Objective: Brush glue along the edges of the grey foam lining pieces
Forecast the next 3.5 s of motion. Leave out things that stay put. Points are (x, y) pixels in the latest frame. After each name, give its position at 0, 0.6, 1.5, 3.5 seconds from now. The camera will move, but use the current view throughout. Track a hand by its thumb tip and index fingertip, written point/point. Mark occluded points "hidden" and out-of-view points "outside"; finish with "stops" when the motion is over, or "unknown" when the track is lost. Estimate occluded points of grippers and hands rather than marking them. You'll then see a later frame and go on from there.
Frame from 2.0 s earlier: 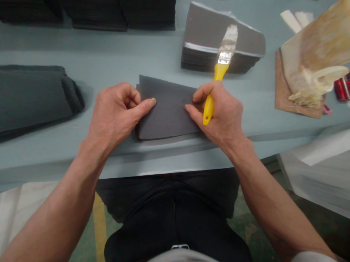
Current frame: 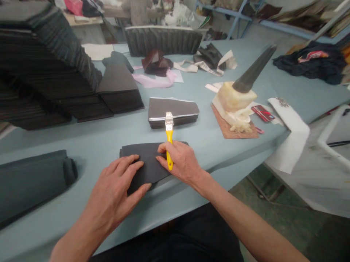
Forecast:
yellow-handled glue brush: (170, 140) (198, 129) (215, 108) (269, 171)
grey foam lining piece: (172, 108) (172, 108) (174, 108) (132, 188)
left hand: (148, 182)/(143, 165) (140, 172)/(139, 158) (162, 115)/(155, 106) unknown
right hand: (159, 156)/(160, 153) (184, 140)/(184, 142) (201, 116)/(202, 115) (212, 194)/(216, 220)

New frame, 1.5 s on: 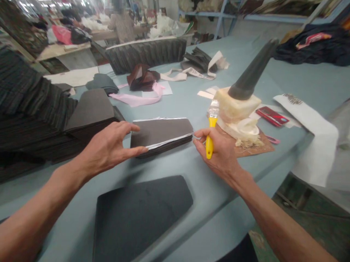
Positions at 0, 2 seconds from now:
grey foam lining piece: (162, 132) outside

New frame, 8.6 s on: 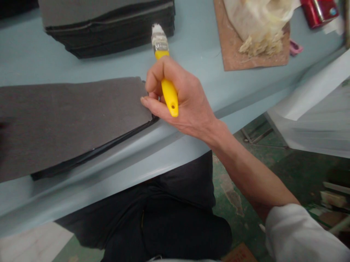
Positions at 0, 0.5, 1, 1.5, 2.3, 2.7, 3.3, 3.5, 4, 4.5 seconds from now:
yellow-handled glue brush: (165, 71) (164, 69) (160, 73) (156, 76) (148, 79) (147, 78) (152, 77) (153, 77) (154, 77) (153, 80)
grey foam lining piece: (68, 122) (69, 123) (78, 122) (76, 123) (76, 127) (75, 125) (78, 126) (79, 126) stops
right hand: (139, 103)/(152, 96) (143, 104)/(150, 97) (139, 107)/(150, 99) (140, 109)/(149, 102) (135, 112)/(147, 103) (138, 110)/(144, 102) (139, 111)/(148, 101) (138, 110)/(147, 100) (142, 108)/(148, 101) (141, 109)/(148, 100)

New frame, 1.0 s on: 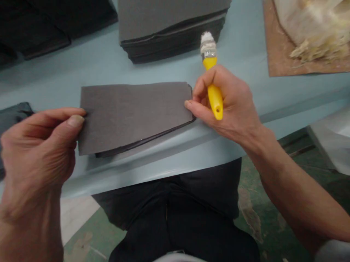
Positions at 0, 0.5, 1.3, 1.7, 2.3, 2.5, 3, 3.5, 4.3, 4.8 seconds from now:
yellow-handled glue brush: (212, 76) (208, 79) (202, 81) (201, 80) (203, 79) (203, 79) (204, 80) (203, 82) (204, 81) (202, 84)
left hand: (82, 119)/(78, 110) (86, 126)/(79, 112) (92, 129)/(87, 120) (90, 128)/(86, 118) (92, 132)/(87, 121) (94, 133)/(89, 121) (94, 132)/(89, 121) (94, 133)/(94, 124) (95, 135)/(95, 125) (95, 137)/(97, 129)

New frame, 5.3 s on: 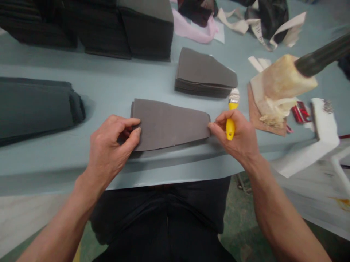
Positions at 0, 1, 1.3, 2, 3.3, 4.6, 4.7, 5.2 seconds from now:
yellow-handled glue brush: (232, 114) (189, 110) (187, 110) (186, 112) (191, 116) (216, 124) (216, 124) (213, 126)
left hand: (138, 129)/(141, 125) (138, 130)/(142, 125) (136, 129)/(141, 125) (162, 128)/(166, 111) (167, 127)/(160, 107) (105, 112)/(120, 101) (104, 114)/(120, 103) (115, 122)/(124, 106)
right hand: (209, 126)/(217, 123) (170, 134)/(172, 126) (170, 134)/(171, 127) (170, 133)/(171, 128) (174, 128)/(176, 120) (196, 125)/(201, 119) (195, 125)/(201, 119) (191, 126)/(199, 121)

